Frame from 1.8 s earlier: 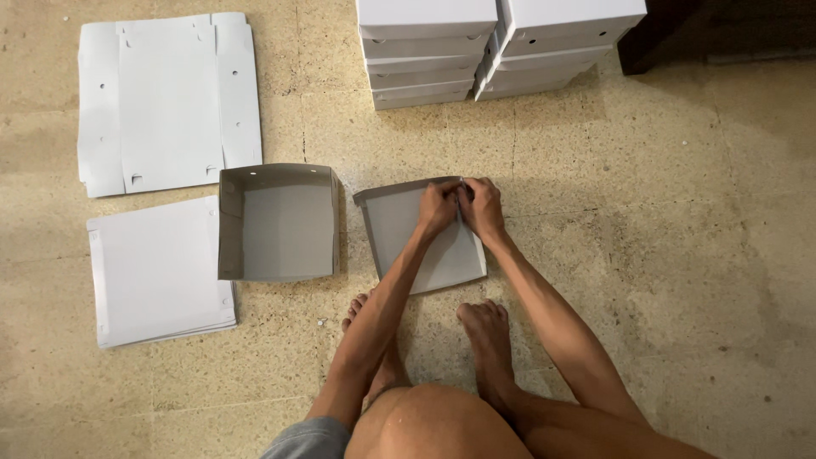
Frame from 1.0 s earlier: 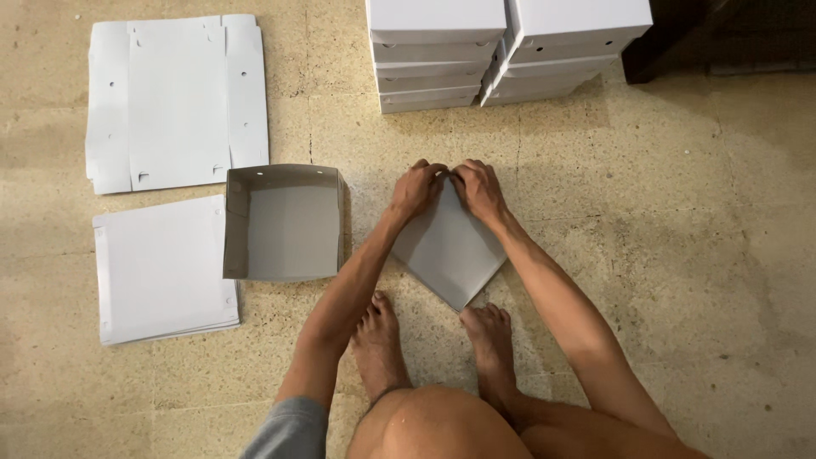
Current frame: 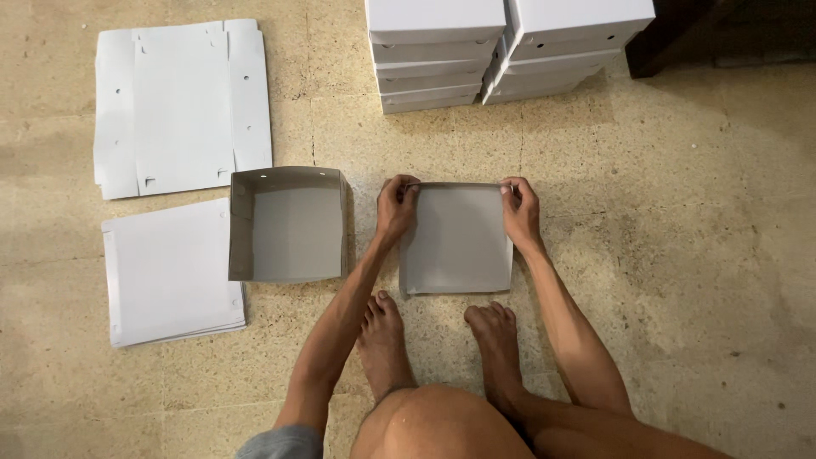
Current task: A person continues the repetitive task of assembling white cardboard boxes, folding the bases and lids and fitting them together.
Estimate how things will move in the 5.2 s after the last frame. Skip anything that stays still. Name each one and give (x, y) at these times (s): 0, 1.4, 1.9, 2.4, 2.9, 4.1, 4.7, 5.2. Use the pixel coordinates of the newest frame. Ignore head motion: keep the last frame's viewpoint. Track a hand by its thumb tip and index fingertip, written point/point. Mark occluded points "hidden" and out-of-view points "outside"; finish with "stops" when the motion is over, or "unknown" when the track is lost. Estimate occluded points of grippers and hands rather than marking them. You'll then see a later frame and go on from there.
shallow white cardboard box lid: (456, 238) (457, 243) (457, 244) (461, 231) (454, 204) (415, 239) (415, 239) (434, 205)
left hand: (415, 188)/(417, 182) (406, 190)/(416, 187) (407, 191)/(417, 187) (422, 187)/(405, 174) (409, 192)/(382, 176) (459, 193)/(460, 192) (464, 192)/(469, 194) (484, 237)/(484, 229)
right hand: (508, 187)/(501, 184) (499, 197)/(492, 192) (501, 195)/(493, 192) (512, 191)/(502, 181) (502, 217)/(517, 216) (476, 197)/(476, 195) (467, 203)/(467, 198) (496, 210)/(501, 210)

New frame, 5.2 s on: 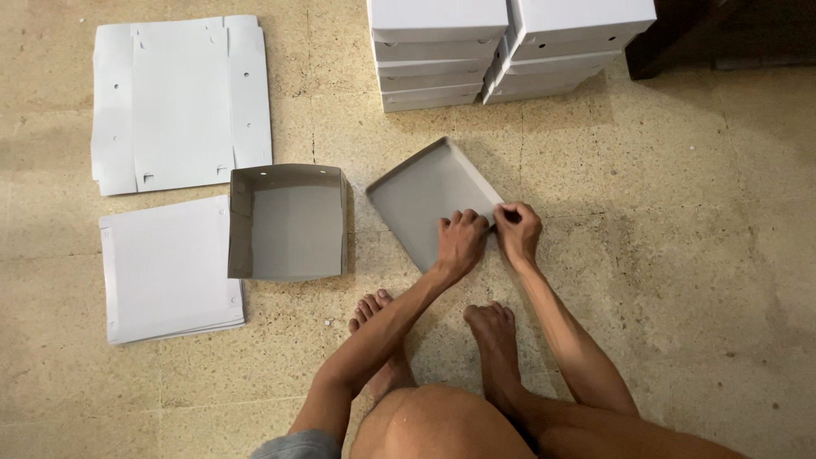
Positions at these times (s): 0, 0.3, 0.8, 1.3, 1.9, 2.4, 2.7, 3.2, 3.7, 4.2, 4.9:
shallow white cardboard box lid: (433, 204) (451, 181) (430, 179) (422, 171) (420, 170) (419, 169) (417, 169) (413, 167) (412, 168) (457, 193) (470, 205)
left hand: (483, 236)/(483, 228) (480, 244)/(478, 238) (472, 230)/(465, 240) (457, 226)/(459, 225) (452, 228)/(457, 224) (452, 228)/(459, 225) (452, 225)/(455, 222) (451, 230)/(449, 224) (446, 230)/(444, 226) (425, 253)/(425, 249) (422, 256)/(419, 244)
right hand: (496, 209)/(501, 209) (489, 227)/(494, 232) (474, 230)/(476, 232) (464, 222)/(471, 221) (456, 225)/(463, 221) (458, 221)/(463, 218) (456, 221)/(460, 216) (455, 227)/(451, 220) (461, 233)/(451, 220) (434, 252)/(435, 252) (429, 254)/(431, 255)

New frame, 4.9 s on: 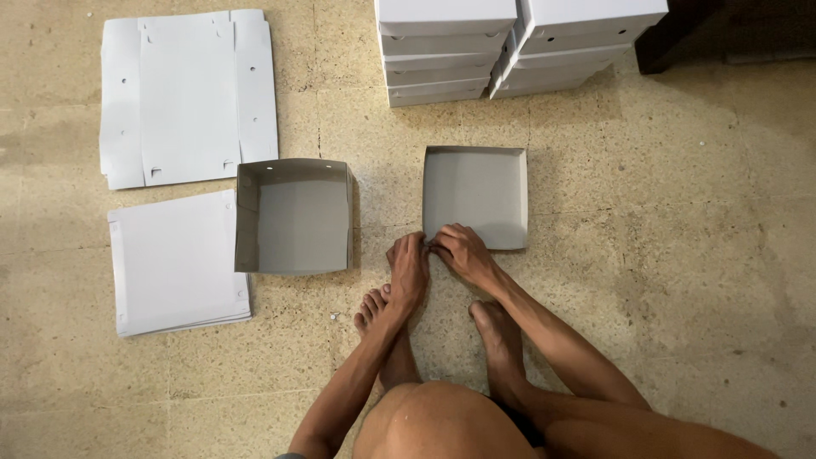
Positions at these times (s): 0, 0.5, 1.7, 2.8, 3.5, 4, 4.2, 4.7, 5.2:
shallow white cardboard box lid: (476, 199) (475, 198) (473, 194) (466, 191) (459, 199) stops
left hand: (427, 250)/(425, 238) (424, 248)/(426, 234) (433, 250)/(419, 232) (427, 245)/(421, 226) (429, 219)/(388, 190) (446, 211)/(414, 181) stops
right hand: (434, 248)/(436, 249) (434, 245)/(431, 246) (496, 248)/(524, 213) (509, 242)/(516, 225) (503, 218)/(523, 189) (479, 209)/(502, 181) stops

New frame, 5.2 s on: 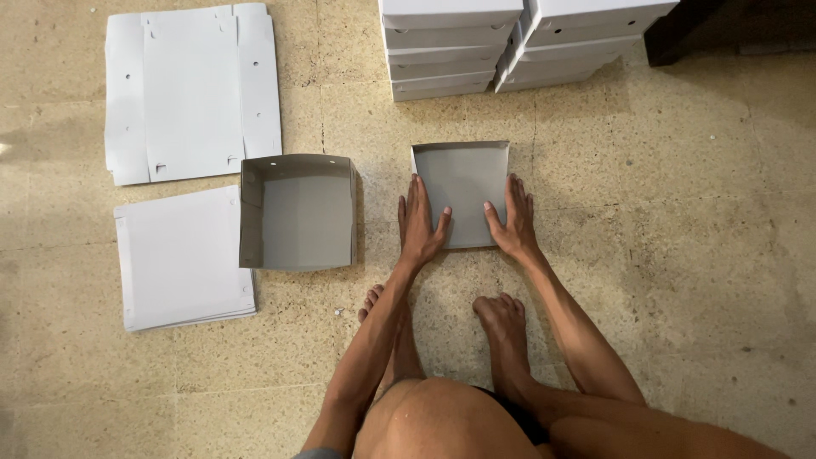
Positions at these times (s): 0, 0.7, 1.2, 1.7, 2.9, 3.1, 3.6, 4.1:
shallow white cardboard box lid: (462, 195) (463, 197) (459, 191) (479, 174) (402, 197) (366, 212) (452, 231) (466, 225)
left hand: (450, 208)/(419, 177) (424, 241)/(407, 256) (417, 244)/(423, 265) (411, 220)/(424, 234) (365, 199)/(366, 185) (382, 205)/(393, 182) (403, 304)/(387, 284) (369, 240)/(341, 219)
right hand: (485, 205)/(507, 179) (507, 240)/(517, 260) (505, 243)/(498, 257) (517, 218)/(501, 240) (485, 249)/(491, 261) (538, 215)/(497, 232) (496, 203)/(475, 228) (521, 202)/(495, 206)

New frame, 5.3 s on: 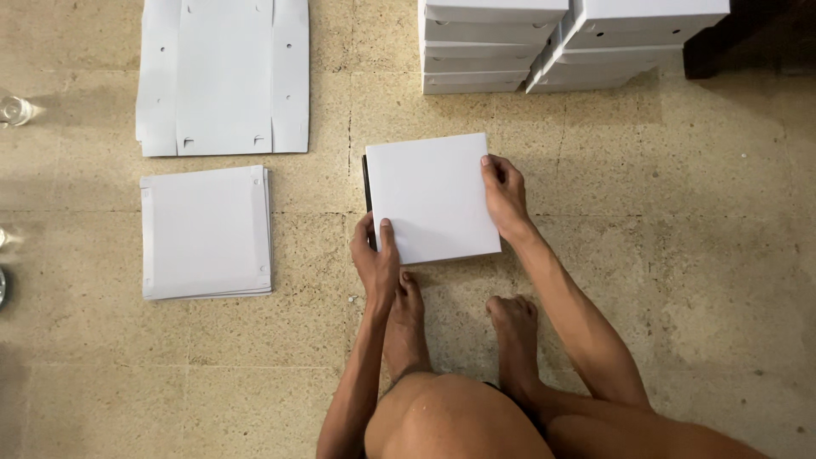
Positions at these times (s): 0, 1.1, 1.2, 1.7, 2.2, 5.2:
shallow white cardboard box lid: (431, 199) (418, 199) (415, 195) (420, 218) (421, 220) hidden
left hand: (389, 220)/(379, 212) (377, 217)/(362, 200) (376, 206)/(354, 190) (374, 166)/(375, 167) (380, 164)/(379, 157) (497, 78)/(481, 47)
right hand: (484, 157)/(481, 159) (465, 156)/(463, 158) (460, 152)/(460, 149) (456, 156)/(455, 166) (459, 158)/(460, 174) unknown

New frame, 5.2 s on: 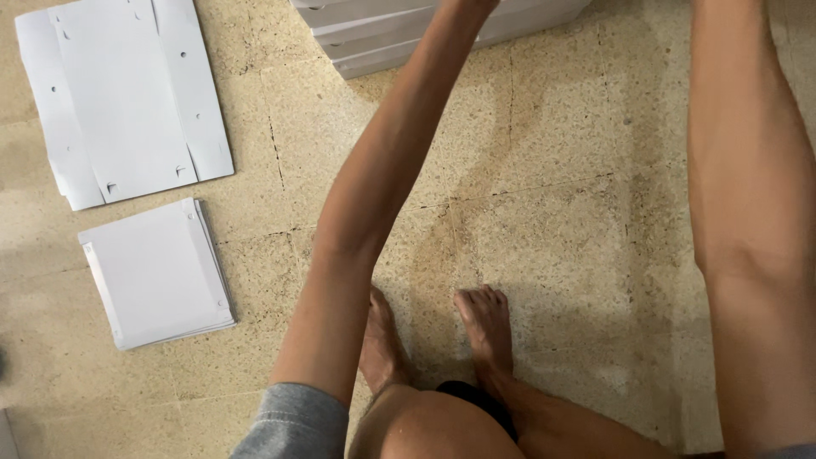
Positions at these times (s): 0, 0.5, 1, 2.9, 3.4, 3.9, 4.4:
flat die-cut cardboard box blank: (127, 97) (127, 97) (127, 97) (100, 142) (153, 130) (227, 114) (374, 194)

